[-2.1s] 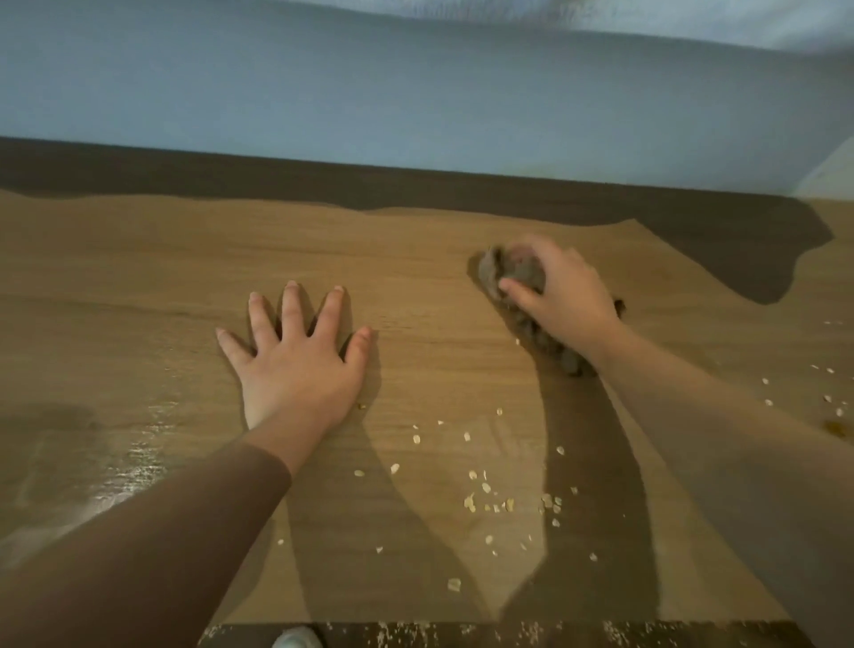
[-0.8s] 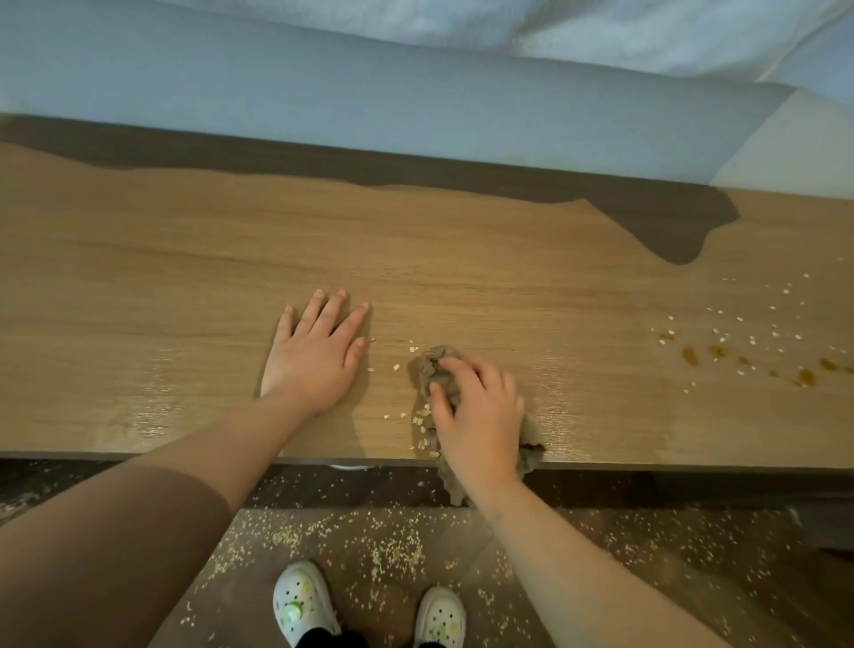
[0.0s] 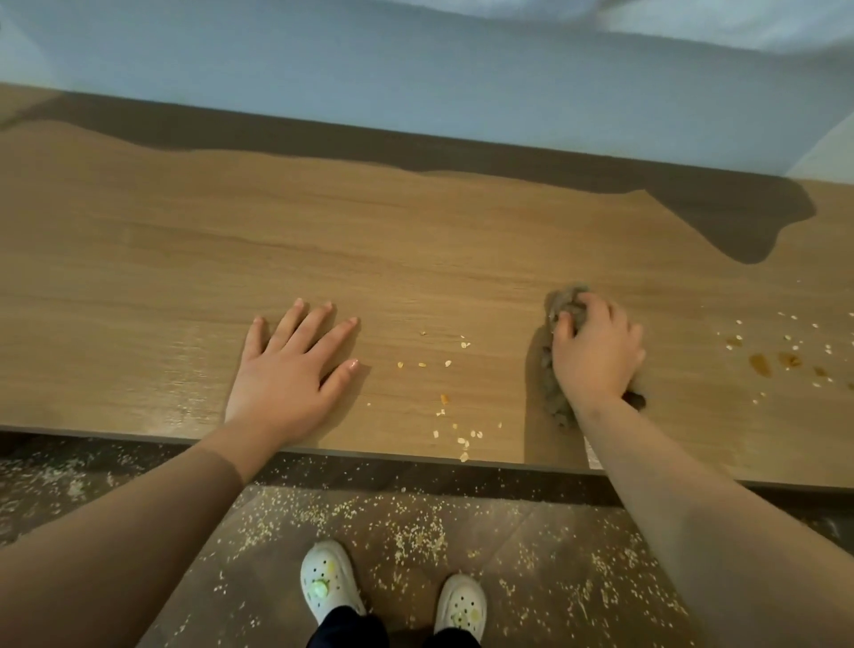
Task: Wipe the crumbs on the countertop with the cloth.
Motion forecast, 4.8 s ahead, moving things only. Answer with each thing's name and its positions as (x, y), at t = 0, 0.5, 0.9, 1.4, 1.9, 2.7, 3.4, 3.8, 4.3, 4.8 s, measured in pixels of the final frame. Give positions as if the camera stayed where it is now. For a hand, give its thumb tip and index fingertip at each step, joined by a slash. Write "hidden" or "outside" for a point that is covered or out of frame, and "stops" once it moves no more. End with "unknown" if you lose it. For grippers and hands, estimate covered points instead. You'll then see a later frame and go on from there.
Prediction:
grey-brown cleaning cloth: (568, 347) (524, 345) (483, 379) (392, 430) (436, 457) (594, 466) (708, 420) (727, 424) outside outside
left hand: (355, 358)/(353, 307) (343, 351)/(353, 309) (345, 353)/(340, 308) (282, 379)/(292, 341) (284, 378)/(289, 331) (523, 400)/(521, 351) (568, 405)/(555, 350) (578, 388)/(573, 341) (701, 376)/(673, 330) (683, 355)/(649, 316)
right hand: (568, 313)/(583, 294) (505, 316)/(505, 291) (458, 354)/(447, 327) (373, 432)/(350, 417) (407, 459)/(388, 437) (581, 455)/(571, 427) (700, 384)/(716, 363) (717, 401)/(730, 373) outside outside

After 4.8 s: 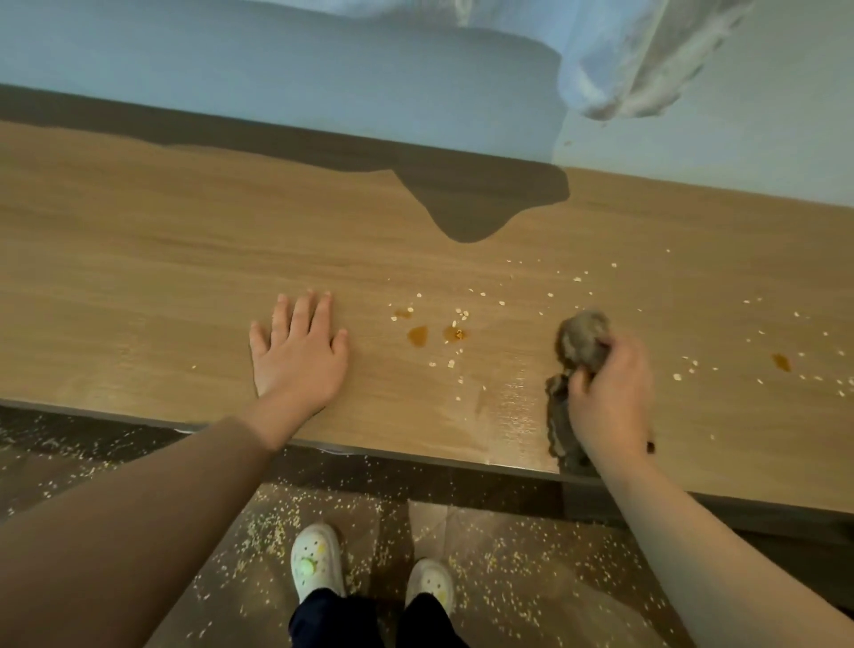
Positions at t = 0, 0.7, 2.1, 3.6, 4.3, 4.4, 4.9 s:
grey-brown cleaning cloth: (578, 377) (630, 289) (475, 211) (537, 241) (469, 367) (494, 360) (458, 378)
left hand: (340, 322)/(325, 284) (351, 302)/(333, 269) (352, 298)/(331, 261) (354, 301)/(334, 267) (355, 300)/(337, 267) (357, 301)/(340, 269) (328, 320)/(330, 291)
right hand: (576, 364)/(603, 328) (642, 280)/(669, 264) (468, 206)/(465, 179) (526, 223)/(525, 206) (446, 363)/(444, 341) (483, 343)/(486, 316) (452, 358)/(465, 328)

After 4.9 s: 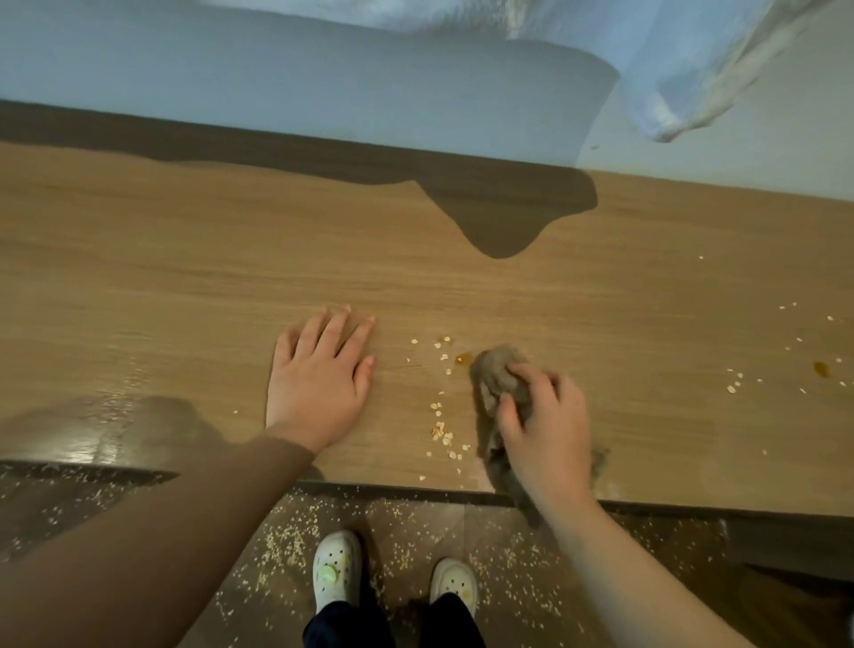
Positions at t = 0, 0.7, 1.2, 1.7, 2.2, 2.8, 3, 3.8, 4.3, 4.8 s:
grey-brown cleaning cloth: (511, 408) (468, 324) (432, 440) (547, 422) (489, 429) (294, 453) (348, 380) (390, 474) (603, 475) (774, 424)
left hand: (371, 353)/(365, 318) (350, 346)/(352, 310) (354, 355)/(353, 309) (350, 394)/(351, 340) (231, 382)/(227, 324) (186, 383)/(189, 331) (180, 376)/(196, 332) (326, 432)/(337, 380) (489, 402)/(472, 352) (585, 414)/(559, 364)
right hand: (504, 388)/(513, 354) (459, 320)/(445, 299) (409, 460)/(384, 444) (526, 401)/(531, 363) (490, 400)/(515, 374) (267, 441)/(251, 419) (318, 355)/(328, 316) (366, 470)/(357, 440) (578, 482)/(581, 442) (759, 403)/(773, 370)

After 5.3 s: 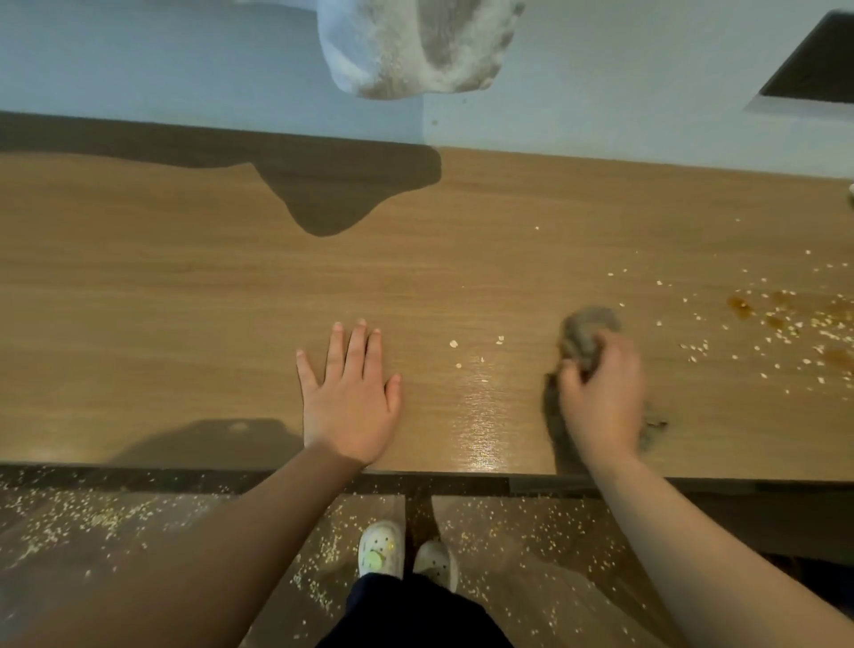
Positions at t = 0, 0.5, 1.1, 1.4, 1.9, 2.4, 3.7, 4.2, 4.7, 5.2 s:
grey-brown cleaning cloth: (587, 367) (664, 334) (649, 261) (554, 317) (511, 221) (454, 156) (514, 370) (470, 400) (415, 365) (469, 350)
left hand: (395, 364)/(373, 319) (422, 316)/(404, 278) (425, 315)/(405, 279) (425, 312)/(403, 273) (432, 311)/(403, 274) (433, 310)/(405, 273) (414, 354)/(405, 318) (370, 371)/(375, 329) (330, 351)/(344, 314) (367, 345)/(361, 321)
right hand: (572, 363)/(593, 330) (670, 321)/(715, 302) (653, 250)/(675, 228) (560, 311)/(538, 284) (517, 218)/(494, 191) (461, 146)/(441, 123) (507, 379)/(487, 353) (457, 407)/(442, 366) (414, 368)/(382, 346) (456, 354)/(446, 328)

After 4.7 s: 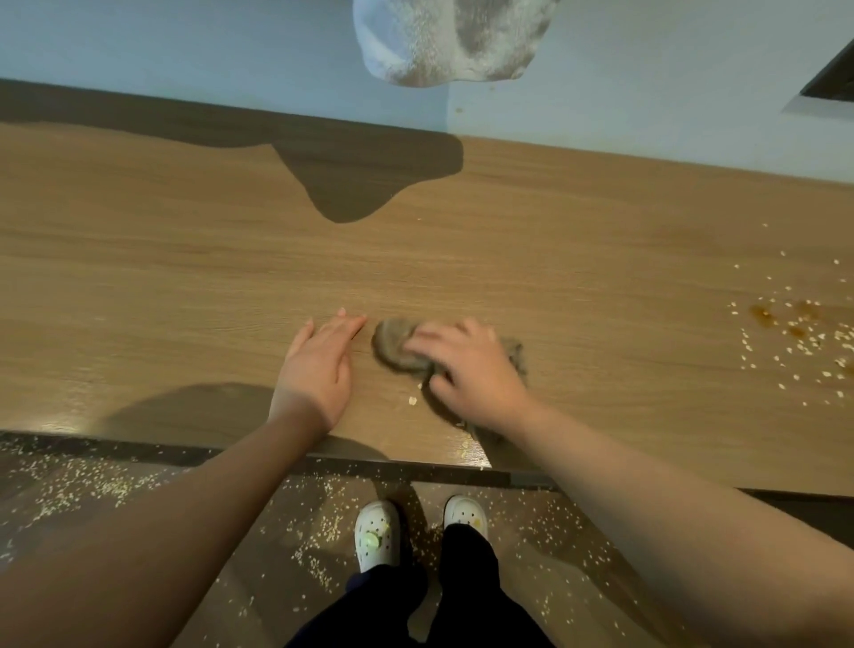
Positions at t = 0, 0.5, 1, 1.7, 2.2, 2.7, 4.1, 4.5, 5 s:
grey-brown cleaning cloth: (430, 358) (485, 346) (510, 234) (448, 353) (506, 427) (698, 419) (836, 337) (813, 295) (764, 244)
left hand: (345, 340)/(361, 303) (382, 336)/(377, 311) (357, 294)/(340, 249) (339, 287)/(325, 250) (423, 356)/(422, 309) (612, 400)/(595, 350) (675, 306)/(640, 272) (663, 282)/(636, 249) (666, 275)/(637, 241)
right hand: (429, 362)/(397, 337) (472, 349)/(462, 322) (510, 207)/(529, 186) (457, 366)/(425, 351) (510, 436)/(480, 419) (686, 409)/(683, 370) (819, 336)/(825, 288) (801, 297)/(808, 254) (757, 243)/(748, 216)

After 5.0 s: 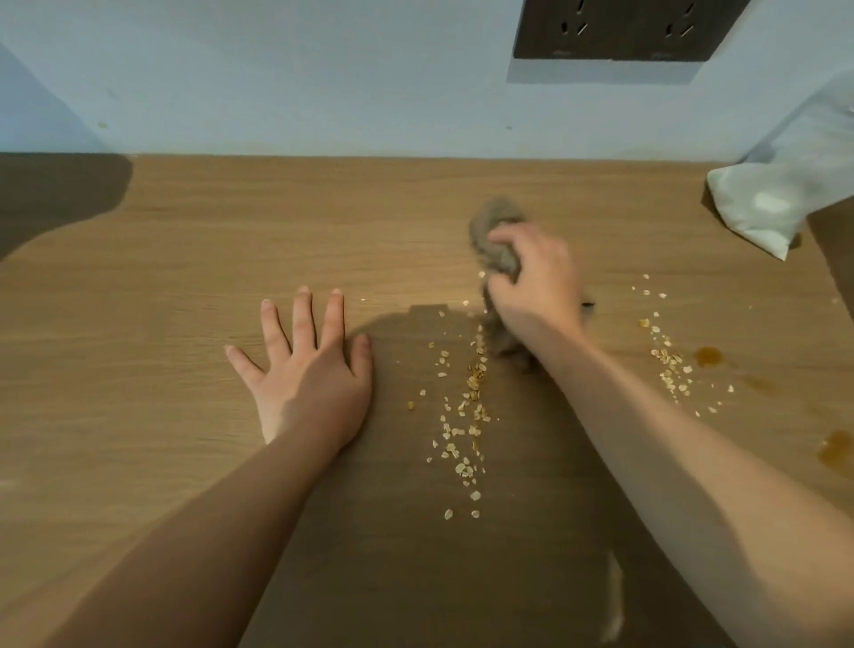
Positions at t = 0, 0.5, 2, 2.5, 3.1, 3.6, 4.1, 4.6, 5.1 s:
grey-brown cleaning cloth: (510, 267) (507, 218) (386, 274) (436, 420) (466, 550) (497, 543) (516, 348) (430, 467) (473, 552)
left hand: (357, 329)/(331, 282) (359, 328)/(335, 280) (299, 387)/(285, 322) (294, 378)/(275, 321) (338, 474)/(314, 403) (338, 508)/(322, 415) (342, 497)/(325, 414) (316, 498)/(321, 413) (324, 527)/(316, 450)
right hand: (500, 267)/(487, 231) (476, 209)/(479, 172) (356, 268)/(338, 233) (432, 415)/(392, 390) (455, 547)/(418, 500) (482, 521)/(458, 469) (501, 336)/(498, 292) (410, 458)/(379, 426) (463, 551)/(431, 502)

